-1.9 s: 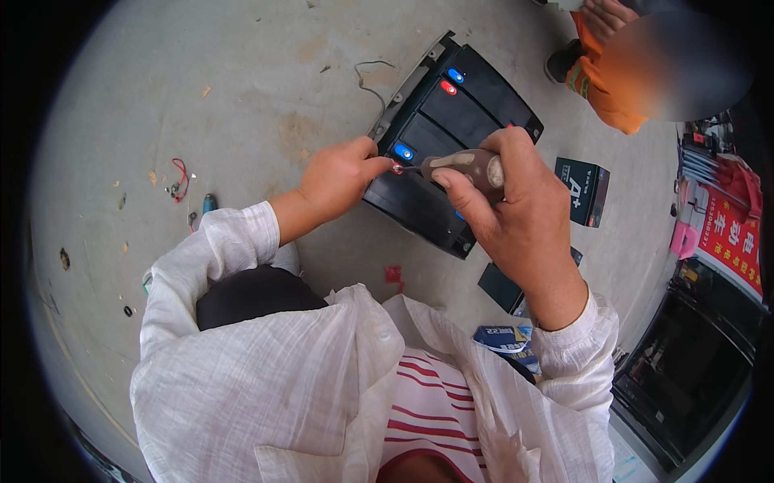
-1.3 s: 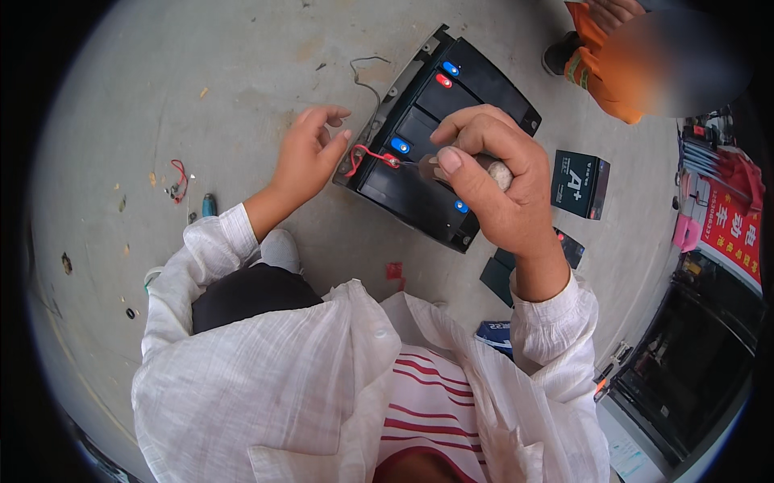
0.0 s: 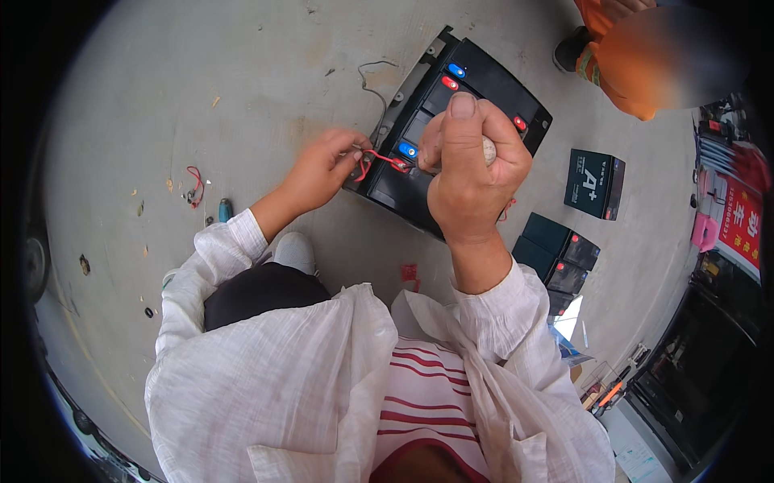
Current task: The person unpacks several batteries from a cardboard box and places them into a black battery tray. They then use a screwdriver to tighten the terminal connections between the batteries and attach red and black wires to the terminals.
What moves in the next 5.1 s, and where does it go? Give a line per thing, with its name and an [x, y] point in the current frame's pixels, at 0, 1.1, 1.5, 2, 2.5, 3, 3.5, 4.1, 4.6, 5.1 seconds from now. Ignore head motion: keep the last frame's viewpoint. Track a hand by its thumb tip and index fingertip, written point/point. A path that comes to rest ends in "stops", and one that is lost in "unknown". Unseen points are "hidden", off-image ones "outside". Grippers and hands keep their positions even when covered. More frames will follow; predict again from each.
brown-handled screwdriver: [445, 155] [430, 148] [428, 152] [437, 153] [434, 149] [439, 164] [445, 168] [502, 204] [550, 255] [497, 271]
black lead wire with ring terminal: [364, 82] [364, 82] [364, 82] [364, 82] [364, 82] [364, 82] [364, 82] [363, 82] [365, 42] [390, 25]
short red lead wire: [369, 153] [381, 164] [381, 161] [381, 160] [381, 160] [376, 163] stops
left hand: [356, 153]/[366, 146] [367, 171]/[375, 156] [370, 169]/[361, 148] [371, 171]/[363, 157] [369, 172]/[357, 155] [353, 166]/[362, 161] [361, 139]/[366, 156] [361, 77]/[357, 92] [370, 45]/[367, 52] [393, 26]/[394, 19]
right hand: [455, 93]/[438, 137] [421, 86]/[419, 133] [419, 92]/[415, 136] [420, 96]/[424, 135] [422, 91]/[420, 137] [448, 110]/[428, 142] [438, 137]/[446, 168] [460, 170]/[464, 190] [558, 219]/[554, 244] [500, 223]/[500, 235]

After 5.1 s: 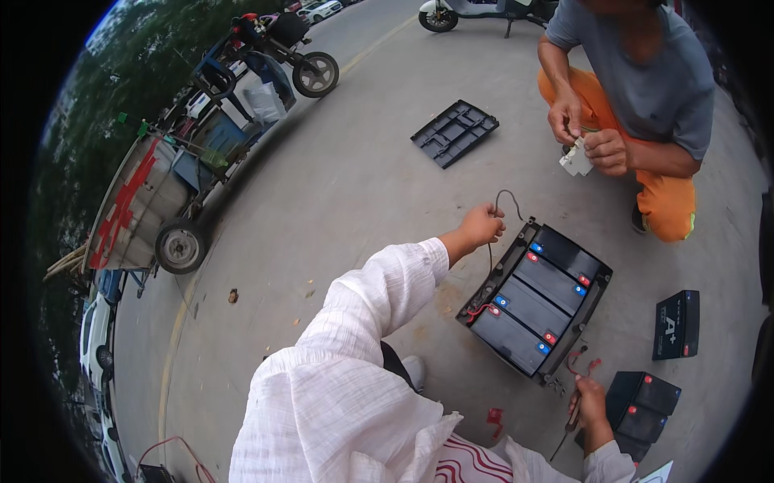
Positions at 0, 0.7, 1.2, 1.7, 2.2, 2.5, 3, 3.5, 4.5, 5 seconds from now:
brown-handled screwdriver: [571, 423] [568, 423] [565, 424] [566, 426] [567, 426] [569, 421] [571, 412] [596, 313] [591, 308] [588, 331]
black lead wire with ring terminal: [493, 221] [483, 231] [495, 224] [510, 232] [489, 231] [506, 248] [532, 255] [591, 286] [584, 286] [531, 240]
small metal terminal screw: hidden hidden hidden hidden hidden [556, 387] [575, 367] [576, 293] [569, 289] [566, 195]
left hand: [500, 222]/[502, 217] [504, 218]/[503, 214] [516, 174]/[520, 189] [530, 182]/[534, 185] [511, 191]/[515, 188] [523, 214]/[530, 204] [542, 242]/[546, 233] [560, 285]/[569, 280] [555, 287]/[562, 283] [562, 199]/[565, 197]
right hand: [578, 378]/[578, 389] [576, 377]/[570, 390] [569, 378]/[564, 390] [573, 384]/[570, 393] [567, 386]/[568, 388] [556, 391]/[562, 389] [577, 371]/[579, 370] [574, 298]/[578, 294] [569, 294]/[576, 292] [582, 293]/[585, 293]

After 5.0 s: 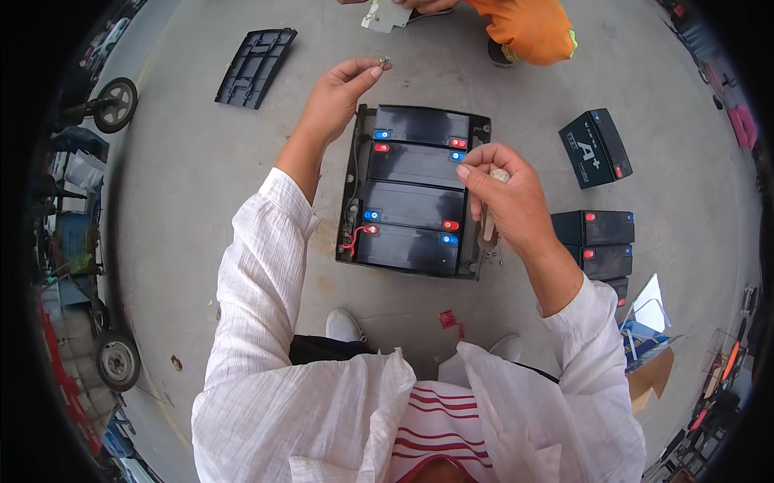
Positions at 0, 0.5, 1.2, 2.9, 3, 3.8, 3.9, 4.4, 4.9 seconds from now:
brown-handled screwdriver: [491, 211] [501, 176] [387, 81] [380, 95] [379, 95] [358, 94] [368, 96] [364, 93] [376, 98]
black lead wire with ring terminal: [358, 139] [374, 129] [369, 151] [377, 182] [378, 182] [372, 191] stops
small metal terminal screw: [385, 63] [391, 104] [387, 128] [397, 135] [398, 135] [345, 132] [353, 132] [347, 134] [356, 133]
left hand: [380, 69]/[386, 65] [386, 108]/[390, 106] [382, 128]/[387, 136] [388, 139]/[387, 142] [389, 139]/[387, 141] [389, 141]/[386, 137] [391, 139]/[387, 136] [378, 134]/[377, 130] [380, 136]/[381, 131]
right hand: [458, 170]/[463, 165] [510, 122]/[506, 114] [404, 30]/[404, 52] [375, 85]/[392, 71] [374, 87]/[392, 73] [347, 94]/[363, 70] [360, 87]/[369, 66] [361, 83]/[366, 66] [375, 84]/[383, 62]

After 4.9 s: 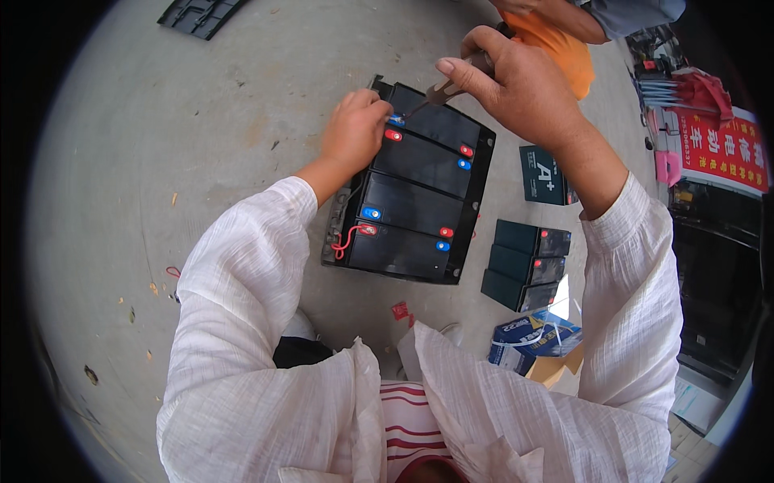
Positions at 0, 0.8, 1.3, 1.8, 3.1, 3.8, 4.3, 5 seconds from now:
right hand: [456, 75]/[471, 55] [452, 81]/[469, 60] [447, 77]/[468, 60] [465, 93]/[478, 72] [471, 97]/[489, 82] [462, 88]/[479, 85] [465, 104]/[476, 87] [461, 101]/[480, 93]

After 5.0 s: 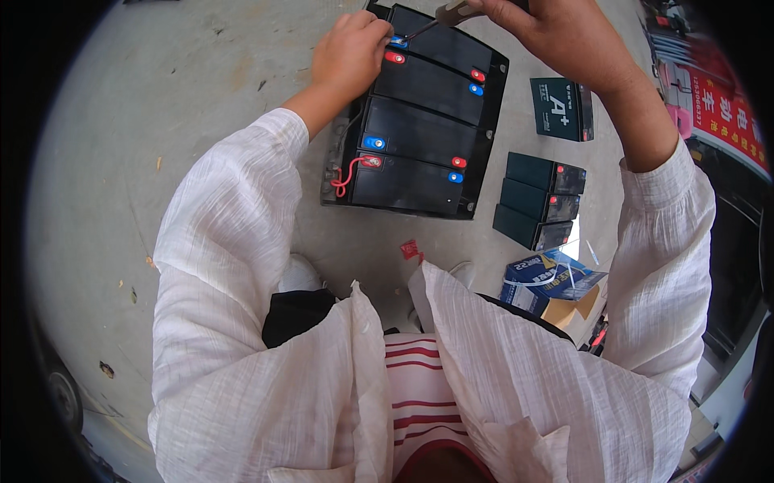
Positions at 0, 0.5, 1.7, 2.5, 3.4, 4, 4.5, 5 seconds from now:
brown-handled screwdriver: [451, 13] [462, 14] [455, 11] [451, 15] [444, 12] [576, 135] [534, 156] [546, 130]
black lead wire with ring terminal: [357, 115] [359, 116] [358, 117] [360, 119] [353, 116] [352, 67] [320, 63] [308, 68]
left hand: [384, 38]/[387, 33] [391, 38]/[393, 34] [381, 46]/[394, 37] [383, 45]/[398, 36] [376, 46]/[394, 30] [345, 44]/[352, 28] [317, 50]/[313, 43] [319, 50]/[319, 39]
right hand: [477, 13]/[499, 8] [507, 11]/[532, 5] [473, 3]/[509, 12] [471, 35]/[500, 19] [468, 38]/[479, 14] [583, 155]/[575, 158] [544, 170]/[527, 181] [556, 142]/[530, 151]

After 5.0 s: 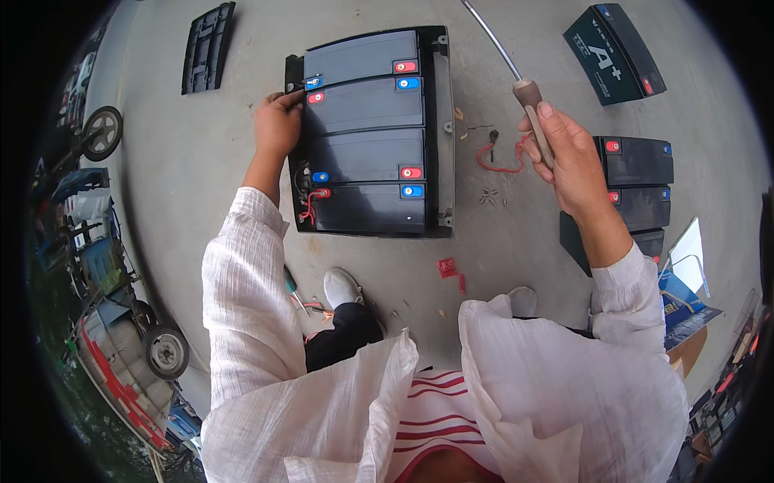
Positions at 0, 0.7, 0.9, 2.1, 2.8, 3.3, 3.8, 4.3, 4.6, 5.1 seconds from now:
brown-handled screwdriver: [525, 89] [613, 109] [617, 110] [562, 145] [526, 191] [556, 172] [540, 193] [536, 201] [526, 204] [538, 180]
red jumper wire with terminal caps: [498, 168] [498, 168] [497, 164] [491, 233] [480, 252] [455, 188] [415, 207] [420, 232] [418, 240] [444, 275]
left hand: [300, 104]/[300, 94] [492, 176]/[478, 160] [485, 161]/[469, 155] [499, 191]/[508, 212] [437, 143]/[460, 153] [440, 124]/[464, 150] [395, 114]/[420, 136] [386, 145]/[425, 152] [410, 151]/[437, 152] [468, 196]/[481, 205]
right hand: [545, 101]/[519, 129] [628, 126]/[587, 134] [630, 128]/[591, 137] [543, 168]/[541, 167] [510, 223]/[504, 210] [519, 197]/[528, 190] [504, 221]/[514, 214] [506, 235]/[514, 224] [498, 240]/[505, 229] [500, 211]/[512, 180]

